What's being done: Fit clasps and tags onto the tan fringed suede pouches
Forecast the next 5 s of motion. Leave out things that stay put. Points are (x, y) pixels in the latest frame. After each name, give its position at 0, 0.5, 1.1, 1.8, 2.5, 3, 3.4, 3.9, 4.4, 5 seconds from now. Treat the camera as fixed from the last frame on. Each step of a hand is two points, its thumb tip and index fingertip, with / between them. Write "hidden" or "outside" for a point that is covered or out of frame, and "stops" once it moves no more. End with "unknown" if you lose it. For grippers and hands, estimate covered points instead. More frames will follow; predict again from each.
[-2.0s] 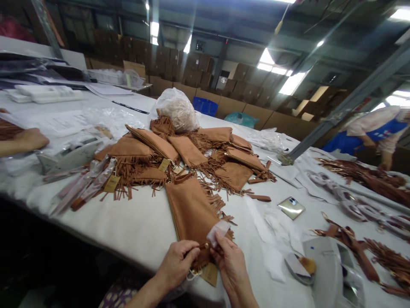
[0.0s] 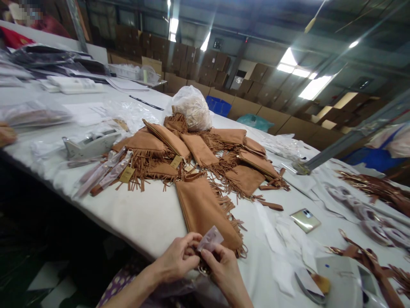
small translucent sleeve: (210, 240) (210, 241) (207, 242) (210, 241) (215, 243) (216, 244) (217, 247) (215, 246) (214, 247) (212, 251)
left hand: (201, 256)/(206, 245) (201, 241)/(200, 248) (201, 243)/(199, 248) (206, 246)/(202, 249) (207, 249)/(207, 255) (209, 255)/(211, 259) (212, 252)/(208, 255) (211, 249)/(206, 255) (212, 250)/(207, 255) (212, 257)/(204, 258)
right hand: (201, 249)/(198, 252) (203, 247)/(201, 255) (203, 246)/(202, 248) (206, 244)/(205, 251) (209, 244)/(209, 254) (210, 243)/(210, 248) (213, 241)/(212, 249) (212, 244)/(209, 241) (223, 240)/(218, 242) (254, 257)/(248, 260)

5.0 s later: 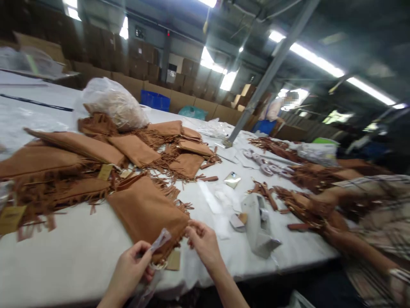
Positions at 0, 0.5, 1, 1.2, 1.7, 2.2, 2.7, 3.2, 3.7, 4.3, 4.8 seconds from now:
tan fringed suede pouch: (147, 214) (144, 214) (146, 215) (147, 216) (155, 208) stops
small translucent sleeve: (160, 240) (162, 243) (161, 243) (160, 243) (163, 237) (161, 235) (162, 233) (159, 233) (154, 230) (159, 237) (162, 238)
right hand: (193, 225)/(192, 229) (272, 229)/(271, 236) (280, 252)/(275, 256) (271, 264)/(270, 273) (155, 246)/(153, 258) (153, 241)/(157, 252) (154, 239)/(158, 249) (152, 240)/(156, 250) (169, 232)/(172, 222) (149, 242)/(155, 240) (152, 242)/(156, 241)

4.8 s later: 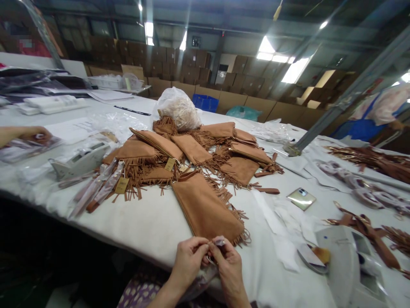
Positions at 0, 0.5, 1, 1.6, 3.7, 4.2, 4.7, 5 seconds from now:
tan fringed suede pouch: (204, 208) (203, 208) (202, 208) (201, 212) (134, 146) stops
tan fringed suede pouch: (159, 144) (159, 144) (159, 144) (159, 144) (167, 145) (177, 142) (221, 173) (203, 186)
small translucent sleeve: (218, 243) (216, 238) (223, 241) (210, 236) hidden hidden hidden hidden
left hand: (209, 243)/(211, 245) (204, 252)/(211, 245) (212, 248)/(217, 251) (181, 220)/(184, 223) (173, 147)/(173, 151) (183, 138)/(183, 140) (236, 168)/(234, 160) (216, 189)/(216, 182)
right hand: (210, 243)/(212, 244) (214, 234)/(216, 241) (215, 234)/(216, 233) (235, 223)/(233, 218) unknown

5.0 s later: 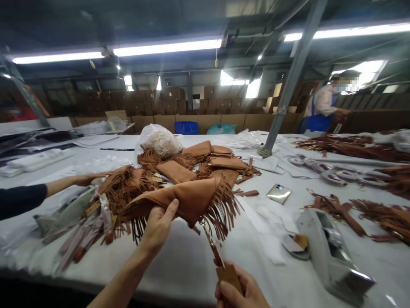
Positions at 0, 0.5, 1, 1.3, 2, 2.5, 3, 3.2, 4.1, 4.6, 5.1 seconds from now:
tan fringed suede pouch: (176, 201) (175, 214) (173, 224) stops
long translucent sleeve: hidden hidden hidden hidden hidden hidden (260, 221) (253, 215) (223, 258) (228, 244) (219, 254)
left hand: (179, 200)/(183, 195) (173, 242)/(173, 242) outside/(247, 301) (225, 275)/(233, 263) (221, 261)/(226, 260) (220, 257)/(224, 262) (215, 251)/(219, 261) (210, 241)/(211, 246) (216, 241)/(213, 246) (216, 249)/(214, 266) (217, 246)/(212, 254)

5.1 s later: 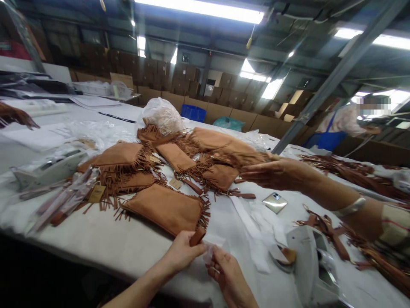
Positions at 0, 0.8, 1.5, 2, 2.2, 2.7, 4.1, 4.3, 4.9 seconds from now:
long translucent sleeve: (209, 254) (216, 251) (217, 251) (217, 251) (217, 250) (216, 253) (225, 263) (223, 265) (158, 286)
left hand: (210, 245)/(202, 251) (207, 255)/(211, 261) (205, 251)/(208, 260) (206, 257)/(206, 268) (207, 260)/(209, 269) (207, 259)/(207, 268) (197, 257)/(197, 261) (201, 255)/(200, 262) (157, 280)/(146, 300)
right hand: (212, 245)/(204, 248) (221, 239)/(221, 244) (221, 239)/(220, 243) (223, 239)/(223, 240) (224, 240)/(223, 240) (222, 240)/(217, 245) unknown

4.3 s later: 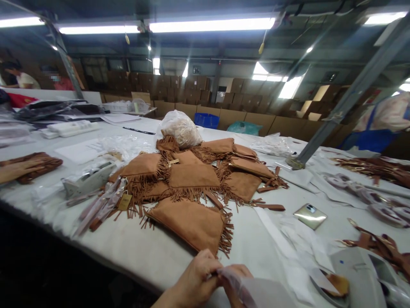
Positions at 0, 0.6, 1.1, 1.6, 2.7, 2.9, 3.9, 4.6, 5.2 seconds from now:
tan fringed suede pouch: (190, 223) (190, 226) (187, 228) (187, 226) (188, 229) (188, 229) (187, 230) (182, 231) (182, 231)
long translucent sleeve: (256, 291) (187, 307) outside (187, 304) outside outside outside outside (172, 305)
left hand: (230, 276)/(229, 284) (186, 300)/outside outside (196, 276)/(192, 301) (202, 277)/(203, 294) (205, 273)/(205, 292) (191, 269)/(190, 285) (179, 286)/outside (174, 299)/(181, 291)

